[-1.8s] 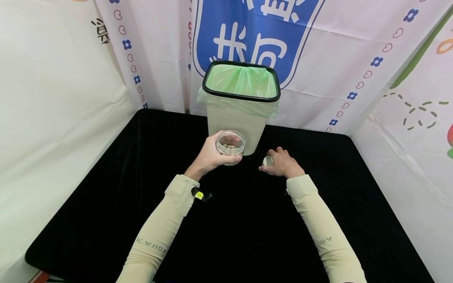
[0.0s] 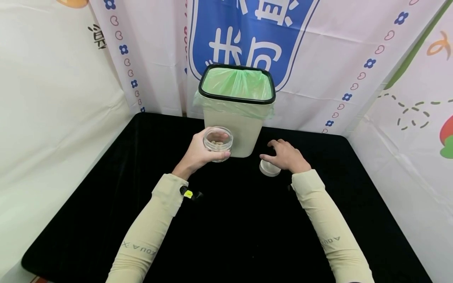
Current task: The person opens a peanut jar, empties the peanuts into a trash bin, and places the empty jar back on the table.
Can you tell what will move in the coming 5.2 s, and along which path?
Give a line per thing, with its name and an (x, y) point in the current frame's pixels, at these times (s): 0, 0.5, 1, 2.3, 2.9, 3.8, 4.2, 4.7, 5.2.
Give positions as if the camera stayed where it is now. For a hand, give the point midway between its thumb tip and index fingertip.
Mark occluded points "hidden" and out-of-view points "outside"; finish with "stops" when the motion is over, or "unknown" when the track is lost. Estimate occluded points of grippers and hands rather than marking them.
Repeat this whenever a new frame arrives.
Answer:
clear plastic jar: (218, 143) (210, 140) (201, 134) (178, 115) (178, 100) (178, 84) (178, 80) (183, 75) (188, 71)
left hand: (222, 143) (213, 140) (205, 133) (183, 113) (183, 98) (184, 84) (183, 80) (188, 76) (191, 72)
right hand: (258, 150) (260, 143) (263, 134) (274, 95) (271, 97) (271, 96) stops

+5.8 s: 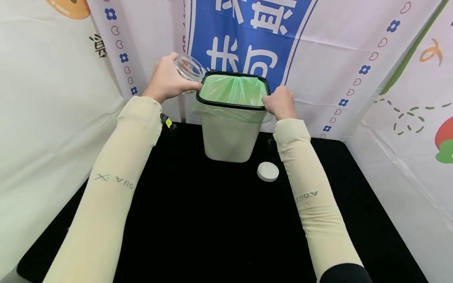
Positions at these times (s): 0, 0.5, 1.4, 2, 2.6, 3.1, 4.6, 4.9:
clear plastic jar: (187, 73) (187, 69) (192, 68) (197, 68) (200, 68) (204, 69) (208, 71) (208, 70)
left hand: (189, 74) (186, 69) (193, 70) (196, 69) (198, 71) stops

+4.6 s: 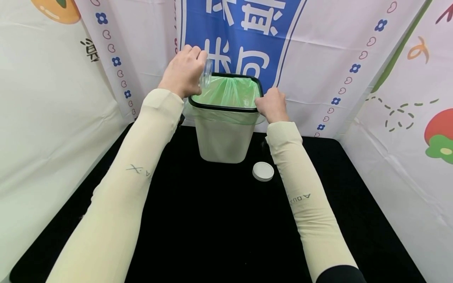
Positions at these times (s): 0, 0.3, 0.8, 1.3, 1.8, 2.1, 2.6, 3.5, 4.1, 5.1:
clear plastic jar: (199, 72) (199, 72) (200, 72) (202, 72) (205, 72) (206, 72) (208, 73) (211, 73) (213, 73) (214, 75)
left hand: (193, 73) (193, 72) (193, 70) (196, 69) (198, 66) (200, 64) (204, 63) (206, 64) (211, 64) (213, 67)

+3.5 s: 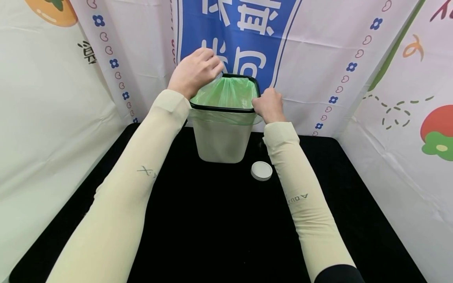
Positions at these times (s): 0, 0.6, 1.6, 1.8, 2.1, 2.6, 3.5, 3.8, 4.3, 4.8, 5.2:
clear plastic jar: (207, 74) (209, 74) (211, 76) (210, 76) (210, 78) (205, 75) (200, 69) (197, 68) (194, 69) (187, 67) (187, 69)
left hand: (202, 65) (207, 65) (209, 67) (208, 67) (210, 69) (201, 65) (192, 61) (188, 62) (188, 71) (186, 67) (185, 68)

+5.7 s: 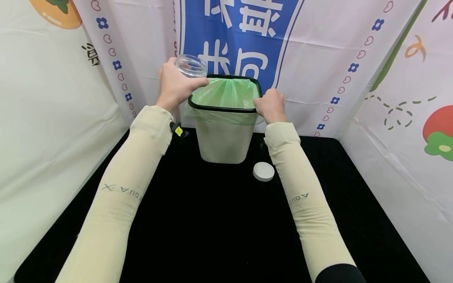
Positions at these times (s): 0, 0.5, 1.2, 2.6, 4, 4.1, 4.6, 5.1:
clear plastic jar: (190, 72) (192, 74) (198, 80) (201, 111) (210, 151) (211, 153) (213, 160) (215, 164)
left hand: (192, 71) (195, 73) (201, 77) (206, 108) (212, 148) (213, 149) (214, 157) (215, 163)

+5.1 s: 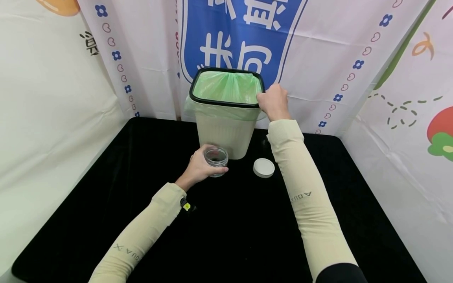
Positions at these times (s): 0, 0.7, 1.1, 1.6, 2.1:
clear plastic jar: (216, 160) (219, 166) stops

